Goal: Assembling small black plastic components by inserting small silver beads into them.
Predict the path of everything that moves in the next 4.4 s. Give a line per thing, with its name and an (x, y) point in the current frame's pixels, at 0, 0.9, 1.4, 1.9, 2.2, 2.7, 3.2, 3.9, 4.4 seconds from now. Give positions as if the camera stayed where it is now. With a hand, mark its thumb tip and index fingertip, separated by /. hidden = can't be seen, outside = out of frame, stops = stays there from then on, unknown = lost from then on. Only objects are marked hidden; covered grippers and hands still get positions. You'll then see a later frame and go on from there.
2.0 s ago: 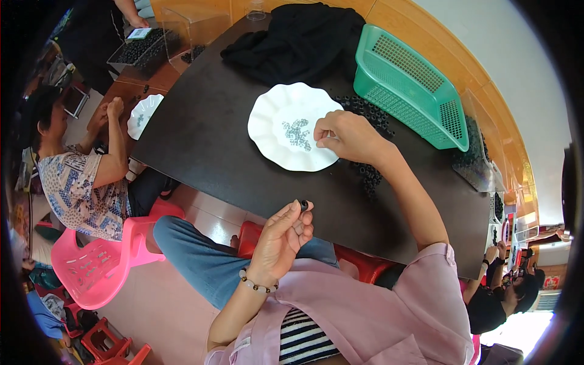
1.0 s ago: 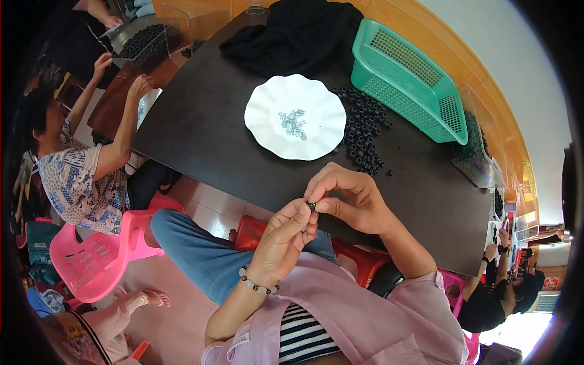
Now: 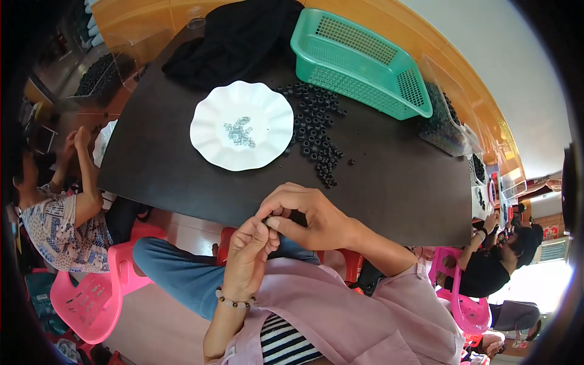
black plastic ring housing: (266, 222) (264, 214) (272, 216) (281, 219) (279, 221) (278, 224) (277, 228) (271, 236) (270, 240)
small silver bead: (270, 214) (264, 214) (272, 216) (281, 219) hidden hidden hidden hidden hidden
small black plastic cap: (351, 162) (353, 158) (329, 179) (292, 218) (286, 223) (286, 223) (284, 227) (277, 235) (275, 241)
left hand: (261, 224)/(272, 221) (252, 213)/(268, 212) (262, 216)/(278, 214) (268, 221)/(284, 219) (267, 224)/(281, 224) (268, 227)/(281, 225) (272, 231)/(279, 224) (262, 236)/(273, 239) (262, 238)/(270, 249)
right hand: (276, 223)/(263, 216) (355, 163)/(355, 155) (334, 178)/(331, 173) (298, 220)/(295, 210) (290, 225)/(290, 217) (290, 227)/(289, 217) (288, 229)/(287, 220) (279, 251)/(258, 230) (276, 258)/(256, 230)

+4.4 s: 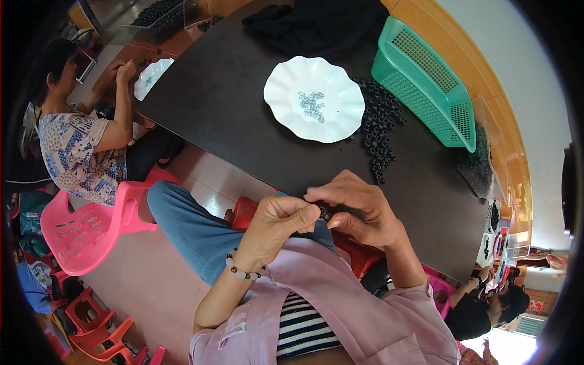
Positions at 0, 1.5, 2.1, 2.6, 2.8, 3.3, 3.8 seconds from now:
left hand: (315, 208)/(316, 222) (280, 218)/(292, 221) (249, 216)/(271, 227) (264, 214)/(281, 225) (256, 208)/(275, 218) (243, 198)/(267, 217) (246, 197)/(269, 215)
right hand: (327, 231)/(313, 198) (273, 219)/(273, 208) (262, 233)/(250, 207) (270, 212)/(264, 200) (264, 207)/(257, 197) (270, 203)/(256, 182) (265, 206)/(256, 188)

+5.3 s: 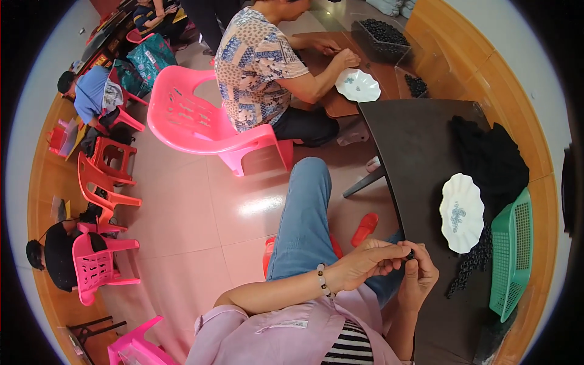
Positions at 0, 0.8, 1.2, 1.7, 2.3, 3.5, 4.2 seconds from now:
black plastic ring housing: (410, 255) (412, 258) (412, 266) (419, 271) (526, 319) hidden hidden
small black plastic cap: (411, 255) (413, 259) (412, 267) (419, 272) (526, 319) hidden hidden
left hand: (404, 247)/(401, 261) (404, 247)/(406, 259) (406, 261)/(405, 273) (413, 263)/(413, 273) (406, 250)/(412, 254) stops
right hand: (410, 261)/(406, 243) (410, 264)/(407, 244) (408, 270)/(414, 255) (415, 278)/(422, 263) (523, 320)/(526, 317) (477, 283)/(481, 277) (473, 271)/(478, 266)

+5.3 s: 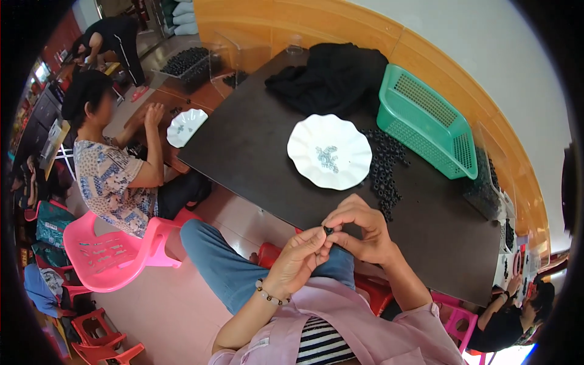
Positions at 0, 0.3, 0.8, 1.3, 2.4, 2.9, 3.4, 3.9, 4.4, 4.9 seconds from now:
black plastic ring housing: (328, 230) (327, 232) (328, 233) (317, 235) (316, 233) (320, 234) (313, 234) (311, 233) (309, 232) (326, 231)
left hand: (320, 231)/(333, 232) (317, 231)/(326, 235) (320, 231)/(331, 233) (310, 232)/(321, 235) (309, 230)/(322, 233) (312, 231)/(324, 233) (305, 233)/(318, 235) unknown
right hand: (333, 235)/(331, 223) (329, 239)/(327, 227) (330, 239)/(328, 227) (365, 240)/(364, 230) (397, 223)/(398, 216) (402, 205)/(402, 196) (352, 172)/(346, 168) (353, 155)/(349, 150) (330, 170)/(326, 165) (358, 219)/(358, 212)

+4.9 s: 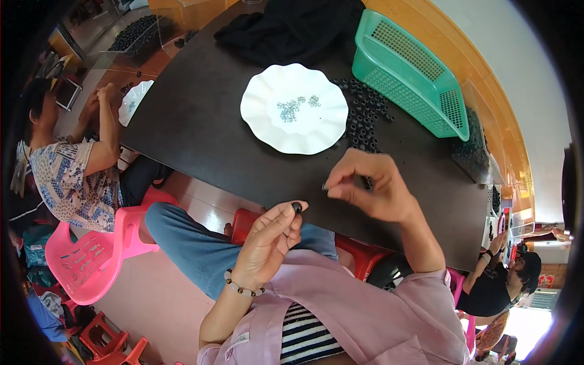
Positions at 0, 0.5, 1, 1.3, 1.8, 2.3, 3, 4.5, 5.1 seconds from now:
black plastic ring housing: (297, 207) (309, 215) (313, 222) (306, 230) (298, 216) (304, 216) (309, 217) (308, 230) (310, 243)
small silver bead: (324, 187) (313, 217) (307, 217) (304, 217) (299, 217) (304, 217) (310, 217) hidden hidden
small black plastic cap: hidden (386, 175) (386, 175) (386, 175) (387, 171) (388, 168) (333, 217) (314, 233) (312, 245)
left hand: (286, 207)/(301, 205) (298, 216)/(312, 212) (301, 224)/(313, 223) (294, 229)/(305, 227) (287, 215)/(301, 214) (292, 214)/(308, 213) (297, 219)/(313, 215) (298, 232)/(307, 231) (304, 244)/(306, 243)
right hand: (334, 191)/(334, 183) (323, 222)/(325, 214) (318, 229)/(313, 218) (314, 238)/(306, 226) (393, 178)/(394, 169) (393, 174)/(390, 164) (337, 220)/(336, 206) (317, 247)/(296, 226) (314, 253)/(299, 236)

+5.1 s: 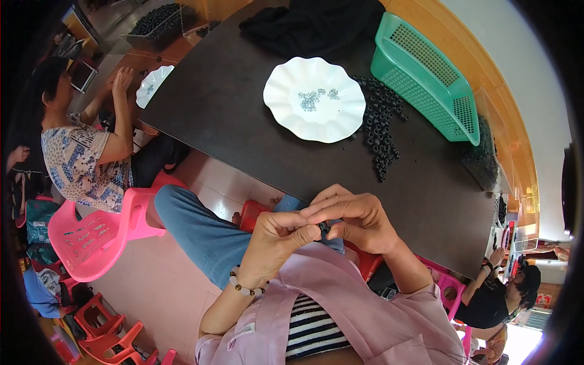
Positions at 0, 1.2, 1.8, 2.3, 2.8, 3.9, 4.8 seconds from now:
black plastic ring housing: (323, 228) (317, 214) (322, 225) (321, 226) (323, 225) (314, 208) (320, 210)
small black plastic cap: (326, 229) (323, 217) (324, 226) (323, 227) (326, 227) (317, 210) (325, 211)
left hand: (317, 229)/(319, 229) (311, 219)/(317, 214) (314, 227)/(319, 223) (314, 228)/(318, 227) (316, 228)/(320, 226) (304, 212)/(311, 211) (308, 212)/(315, 214)
right hand: (326, 239)/(312, 220) (325, 227)/(330, 213) (331, 240)/(314, 211) (327, 238)/(310, 217) (333, 229)/(315, 215) (321, 227)/(311, 189) (327, 227)/(321, 195)

